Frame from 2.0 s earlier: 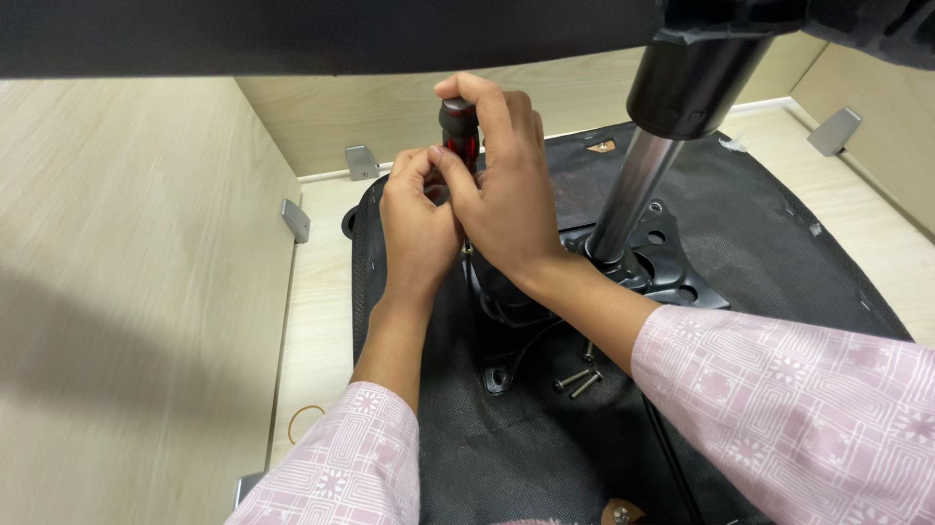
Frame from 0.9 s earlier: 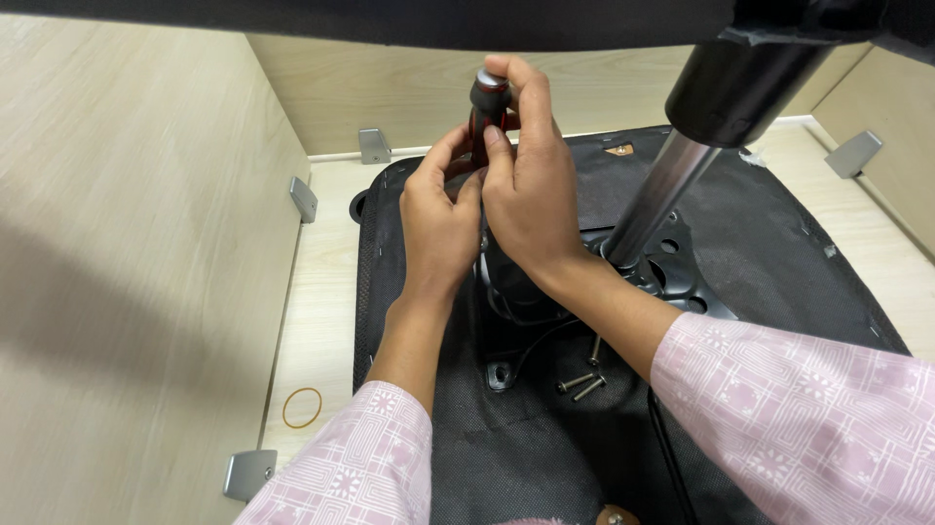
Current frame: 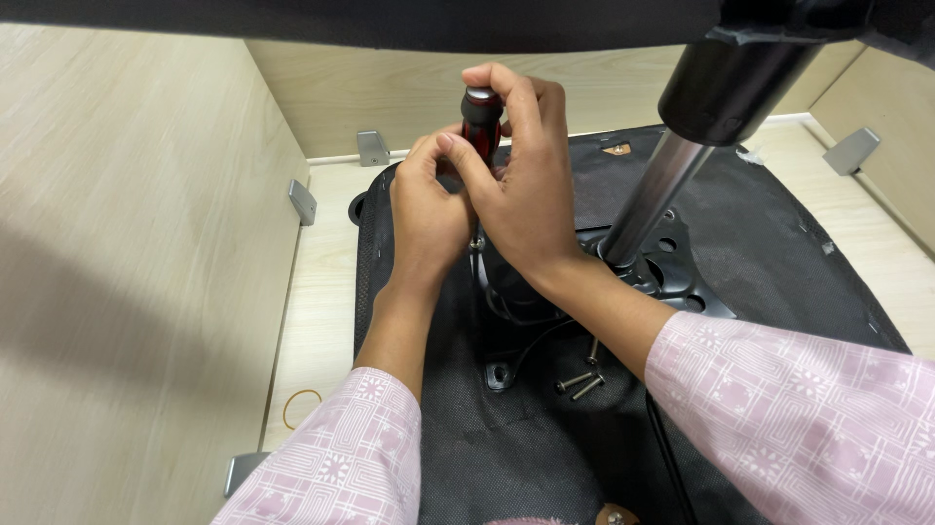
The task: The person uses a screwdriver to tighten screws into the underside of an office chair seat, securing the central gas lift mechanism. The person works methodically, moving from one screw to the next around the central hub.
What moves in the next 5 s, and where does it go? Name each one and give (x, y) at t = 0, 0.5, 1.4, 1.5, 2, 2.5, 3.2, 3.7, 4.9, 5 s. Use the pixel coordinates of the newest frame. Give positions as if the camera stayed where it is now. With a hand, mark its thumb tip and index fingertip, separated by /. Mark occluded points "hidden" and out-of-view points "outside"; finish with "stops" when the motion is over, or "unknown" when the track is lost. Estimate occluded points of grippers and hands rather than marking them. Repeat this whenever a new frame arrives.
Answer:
left hand: (492, 153)/(485, 128) (491, 153)/(492, 109) (491, 164)/(479, 128) (498, 169)/(480, 142) (482, 162)/(478, 125) (491, 170)/(494, 148) (480, 186)/(477, 166) (483, 171)/(471, 133) (491, 154)/(486, 116) (483, 167)/(480, 134)
right hand: (445, 134)/(470, 74) (484, 126)/(481, 65) (449, 144)/(474, 84) (448, 138)/(469, 90) (455, 140)/(475, 100) (451, 136)/(481, 85) (436, 154)/(458, 96) (470, 152)/(458, 86) (460, 136)/(463, 80) (435, 147)/(469, 83)

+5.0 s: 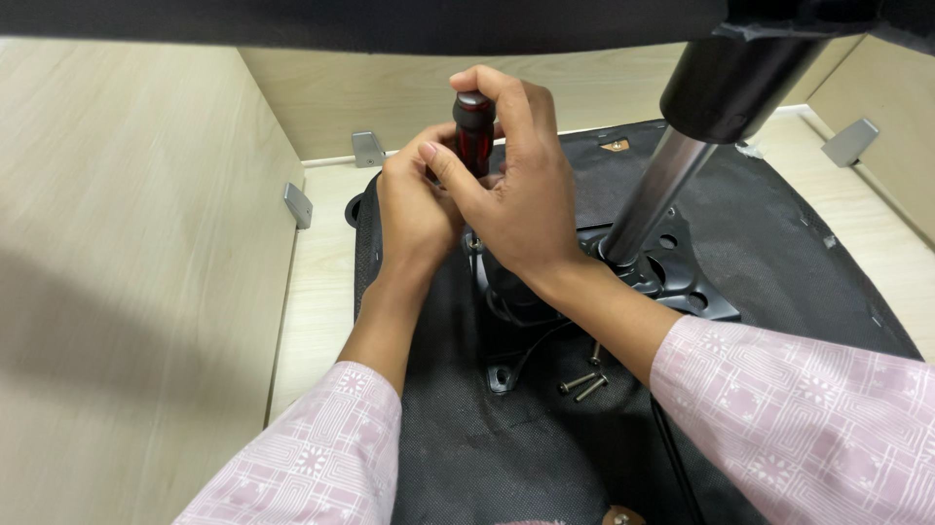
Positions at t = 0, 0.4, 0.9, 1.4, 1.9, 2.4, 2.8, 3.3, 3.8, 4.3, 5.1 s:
left hand: (478, 168)/(475, 134) (501, 151)/(479, 143) (497, 165)/(465, 139) (480, 164)/(469, 131) (476, 167)/(439, 164) (501, 157)/(504, 146) (498, 166)/(491, 132) (482, 173)/(478, 153) (485, 155)/(458, 152) (499, 176)/(480, 116) (487, 156)/(458, 158)
right hand: (429, 150)/(462, 83) (450, 133)/(461, 100) (463, 154)/(466, 71) (480, 135)/(458, 77) (450, 169)/(454, 95) (426, 155)/(482, 121) (434, 151)/(477, 101) (435, 150)/(472, 115) (439, 137)/(449, 73) (433, 143)/(465, 95) (424, 153)/(469, 97)

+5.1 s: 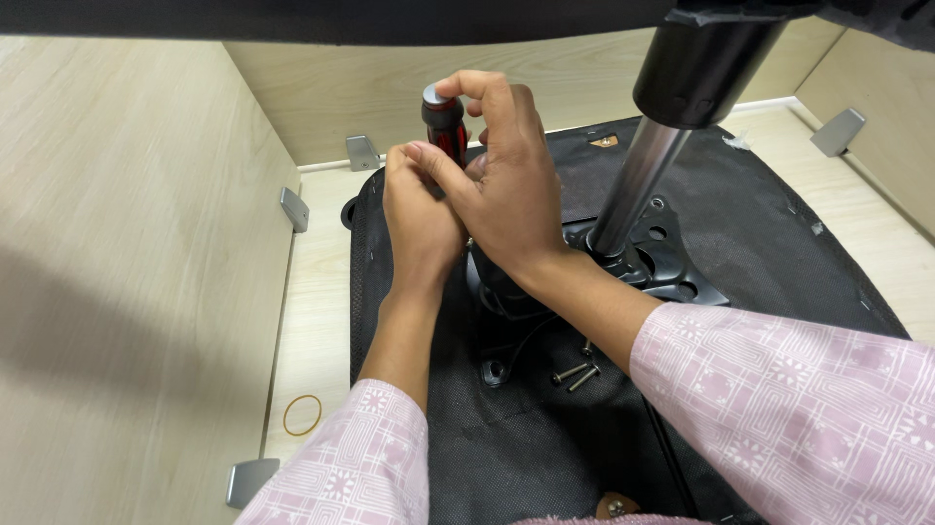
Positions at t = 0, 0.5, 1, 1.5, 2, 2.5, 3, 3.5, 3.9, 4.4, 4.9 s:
red and black screwdriver: (450, 153) (453, 157) (459, 150) (454, 149) (453, 149) (449, 151) (475, 137) (471, 140) (475, 134) (474, 129) (494, 139)
long metal screw: hidden (466, 241) (468, 240) (469, 239) (470, 238) (468, 242) (469, 242) (466, 240) (462, 236) (457, 230) (450, 223)
left hand: (471, 153)/(443, 156) (447, 172)/(451, 148) (455, 160)/(451, 152) (470, 153)/(461, 147) (476, 164)/(464, 142) (466, 152)/(457, 143) (471, 247)/(462, 192) (466, 241)/(454, 236) (463, 236)/(454, 240) (464, 233)/(449, 238) (447, 217)/(448, 231)
right hand: (408, 150)/(449, 96) (419, 145)/(447, 87) (427, 140)/(438, 70) (423, 153)/(440, 78) (492, 162)/(452, 71) (446, 147)/(469, 68) (451, 128)/(482, 68) (451, 128)/(485, 65) (452, 123)/(489, 66) (452, 122)/(486, 64) (478, 157)/(492, 89)

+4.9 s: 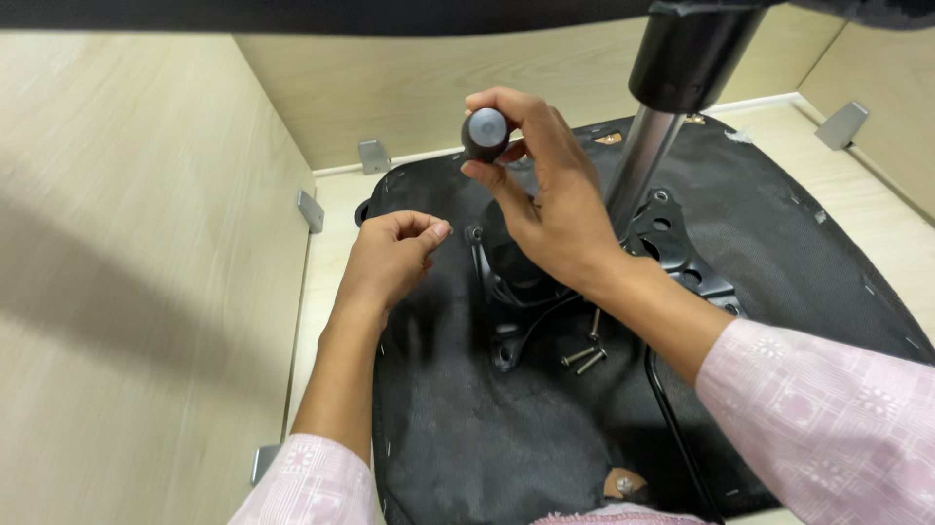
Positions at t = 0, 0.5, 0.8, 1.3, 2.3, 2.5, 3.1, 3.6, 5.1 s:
red and black screwdriver: (484, 149) (715, 238) (896, 294) outside (705, 475) (705, 469) (647, 451) (653, 446) (649, 468)
long metal screw: (447, 230) (506, 319) (583, 383) (549, 368) (549, 368) (549, 368) (549, 368) (549, 368) hidden
round-headed metal screw: (624, 484) (624, 484) (624, 484) (624, 484) (624, 484) (624, 484) (623, 508) (616, 506) (630, 521)
left hand: (445, 224)/(446, 238) (522, 325)/(516, 312) (587, 394)/(572, 364) (586, 492)/(558, 433) (612, 498)/(597, 459) (606, 498)/(593, 457) (612, 461)/(622, 406) (614, 459)/(629, 424) (686, 477)/(640, 400)
right hand: (470, 166)/(479, 104) (781, 245)/(828, 194) outside outside (713, 456)/(705, 391) (715, 451)/(710, 389) (700, 489)/(673, 400) (671, 451)/(681, 398) (678, 451)/(646, 407)

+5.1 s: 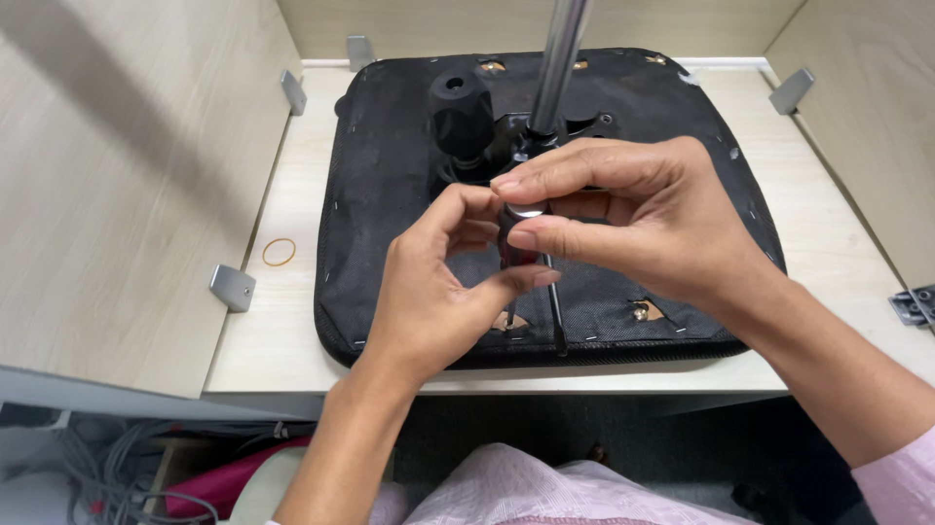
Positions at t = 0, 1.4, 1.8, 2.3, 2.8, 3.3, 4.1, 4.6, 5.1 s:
red and black screwdriver: (517, 252) (511, 249) (532, 244) (535, 252) (527, 241) (549, 255) (534, 245) (525, 240) (523, 246)
left hand: (547, 268)/(523, 205) (526, 248)/(524, 181) (539, 245)/(552, 207) (536, 241)/(548, 200) (550, 254)/(513, 161) (564, 275)/(565, 224) (546, 239)/(533, 206) (543, 246)/(531, 170) (554, 243)/(515, 176)
right hand: (538, 233)/(518, 195) (522, 221)/(522, 181) (526, 202)/(555, 184) (553, 204)/(558, 200) (535, 209)/(551, 201) (538, 188)/(585, 214) (520, 214)/(545, 186) (499, 208)/(533, 177) (507, 209)/(508, 176)

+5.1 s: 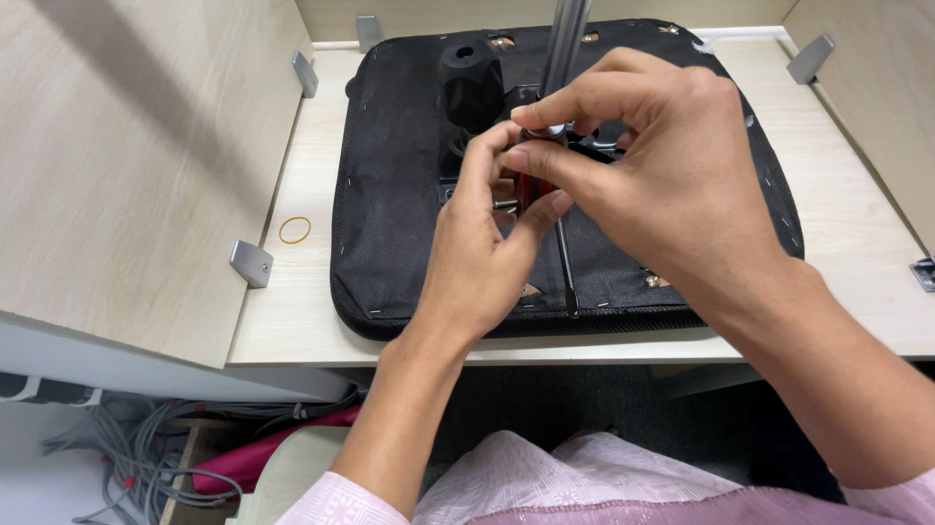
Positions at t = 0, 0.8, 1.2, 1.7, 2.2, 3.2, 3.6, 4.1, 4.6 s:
left hand: (565, 195)/(530, 128) (565, 184)/(566, 116) (578, 207)/(571, 161) (569, 179)/(575, 111) (580, 206)/(583, 91) (578, 198)/(579, 126) (583, 194)/(582, 112) (579, 196)/(553, 154) (581, 218)/(584, 145)
right hand: (521, 153)/(523, 121) (548, 149)/(548, 101) (555, 146)/(559, 120) (568, 148)/(569, 119) (560, 160)/(566, 123) (547, 157)/(561, 130) (561, 148)/(561, 112) (544, 144)/(555, 129) (559, 155)/(561, 117)

